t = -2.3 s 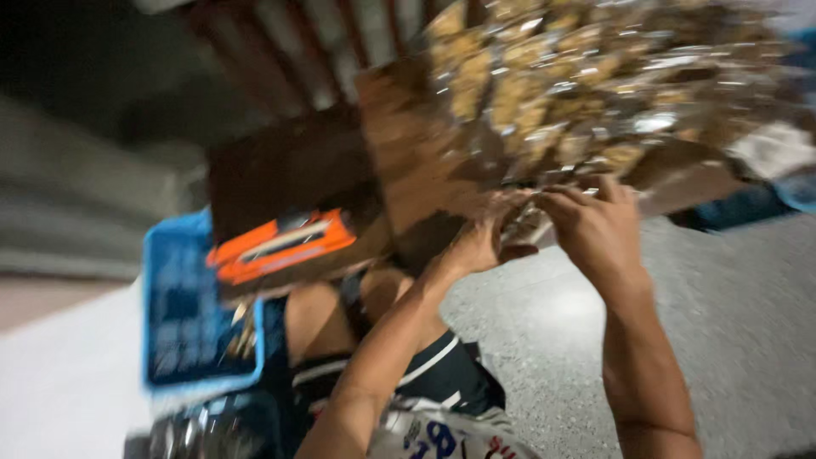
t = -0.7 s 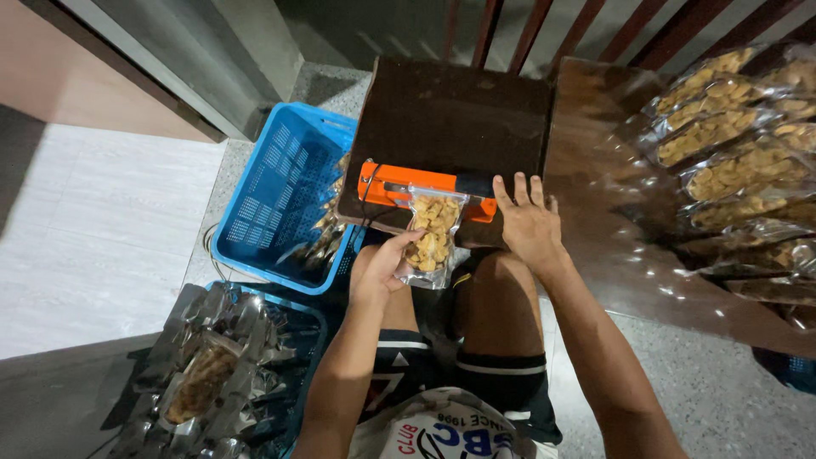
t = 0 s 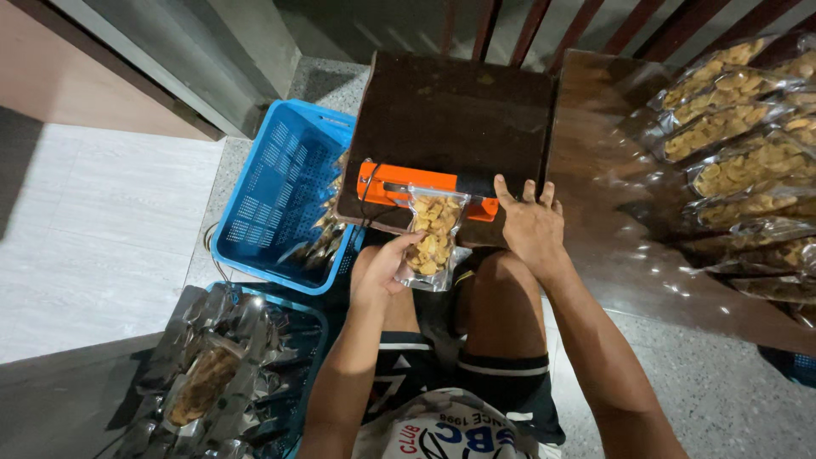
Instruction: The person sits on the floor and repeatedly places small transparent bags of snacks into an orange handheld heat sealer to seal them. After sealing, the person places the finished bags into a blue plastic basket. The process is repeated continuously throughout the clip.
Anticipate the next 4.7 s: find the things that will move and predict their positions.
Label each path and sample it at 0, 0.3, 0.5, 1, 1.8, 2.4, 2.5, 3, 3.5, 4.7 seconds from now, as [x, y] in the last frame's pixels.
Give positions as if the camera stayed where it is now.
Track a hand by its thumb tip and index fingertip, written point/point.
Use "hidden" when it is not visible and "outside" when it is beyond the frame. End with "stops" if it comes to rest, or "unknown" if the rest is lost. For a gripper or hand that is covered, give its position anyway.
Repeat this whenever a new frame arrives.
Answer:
clear bag of yellow snacks: [433, 236] [432, 237] [432, 242] [428, 283] [275, 216] [304, 241] [304, 241] hidden hidden hidden
clear bag of yellow snacks: hidden hidden hidden hidden hidden hidden hidden hidden [716, 217] [434, 231]
left hand: [419, 233]/[437, 231] [419, 234]/[435, 232] [417, 242]/[434, 242] [398, 298]/[424, 279] [258, 213]/[260, 193] [301, 237]/[301, 220] [298, 227]/[289, 213] [540, 213]/[542, 196] [617, 245]/[620, 207] [425, 225]/[439, 225]
right hand: [516, 212]/[499, 179] [514, 213]/[498, 178] [516, 209]/[496, 172] [466, 226]/[465, 213] [270, 202]/[250, 189] [310, 259]/[288, 241] [338, 249]/[318, 228] [583, 232]/[573, 203] [746, 213]/[734, 214] [512, 202]/[503, 165]

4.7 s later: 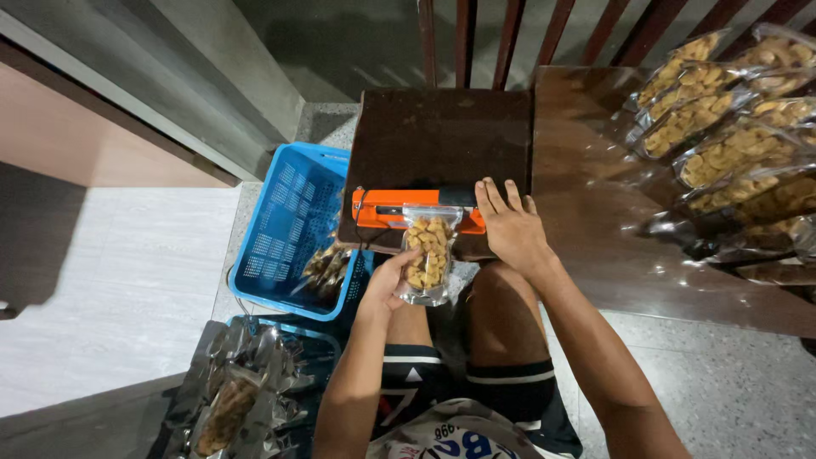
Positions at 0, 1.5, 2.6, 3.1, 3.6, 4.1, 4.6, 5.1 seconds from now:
clear bag of yellow snacks: [428, 252] [427, 255] [327, 297] [285, 237] [327, 244] hidden hidden hidden
clear bag of yellow snacks: hidden hidden hidden hidden hidden hidden [705, 189] [517, 252]
left hand: [417, 247]/[431, 246] [414, 249]/[431, 249] [318, 308]/[289, 257] [273, 231]/[267, 217] [322, 232]/[318, 223] [347, 210]/[348, 213] [564, 238]/[563, 217] [503, 289]/[504, 242]
right hand: [496, 218]/[483, 184] [499, 223]/[486, 189] [337, 269]/[327, 263] [283, 242]/[269, 234] [383, 267]/[367, 256] [625, 206]/[615, 194] [748, 166]/[735, 174] [553, 213]/[550, 193]

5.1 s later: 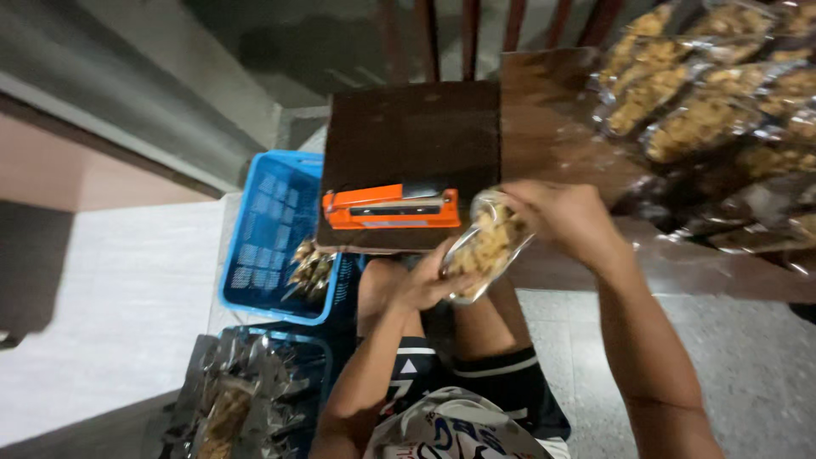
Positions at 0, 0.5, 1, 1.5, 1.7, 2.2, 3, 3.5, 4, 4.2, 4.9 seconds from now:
clear bag of yellow snacks: [487, 245] [408, 255] [401, 251] [401, 251] [400, 251] [401, 249] [405, 294] [281, 268] [295, 228] [306, 230] hidden
left hand: [474, 284]/[473, 237] [388, 267]/[400, 257] [380, 261]/[395, 256] [379, 260]/[396, 256] [380, 261]/[396, 256] [381, 262]/[391, 256] [370, 334]/[388, 305] [253, 264]/[250, 243] [276, 210]/[280, 199] [303, 211]/[300, 209] [399, 189]/[393, 181]
right hand: [509, 206]/[505, 186] [462, 209]/[440, 174] [466, 211]/[447, 179] [469, 210]/[450, 182] [471, 211]/[451, 182] [473, 211]/[450, 182] [413, 249]/[408, 238] [239, 258]/[229, 246] [318, 257]/[309, 247] [366, 258]/[352, 244] [513, 228]/[501, 202]

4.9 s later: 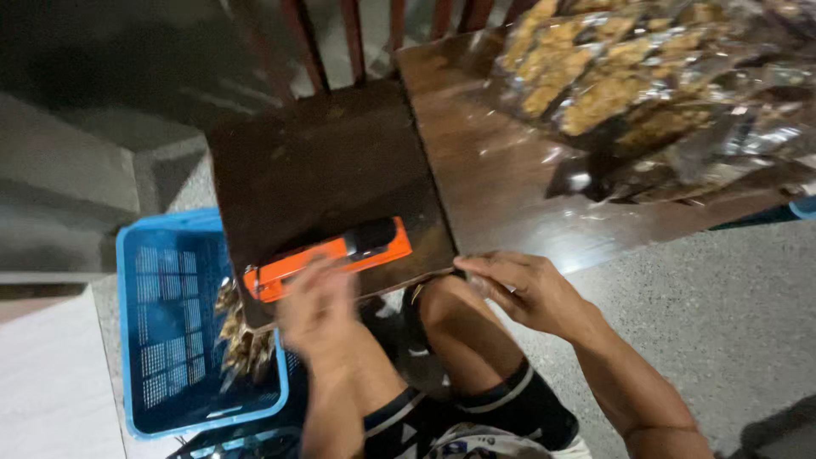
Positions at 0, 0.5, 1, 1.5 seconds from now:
clear bag of yellow snacks: hidden [616, 187] [588, 217] [412, 304]
left hand: [344, 277]/[335, 271] [587, 204]/[579, 178] [591, 237]/[586, 179] [399, 309]/[411, 296]
right hand: [481, 283]/[461, 259] [649, 189]/[639, 154] [628, 212]/[608, 192] [460, 229]/[424, 199]

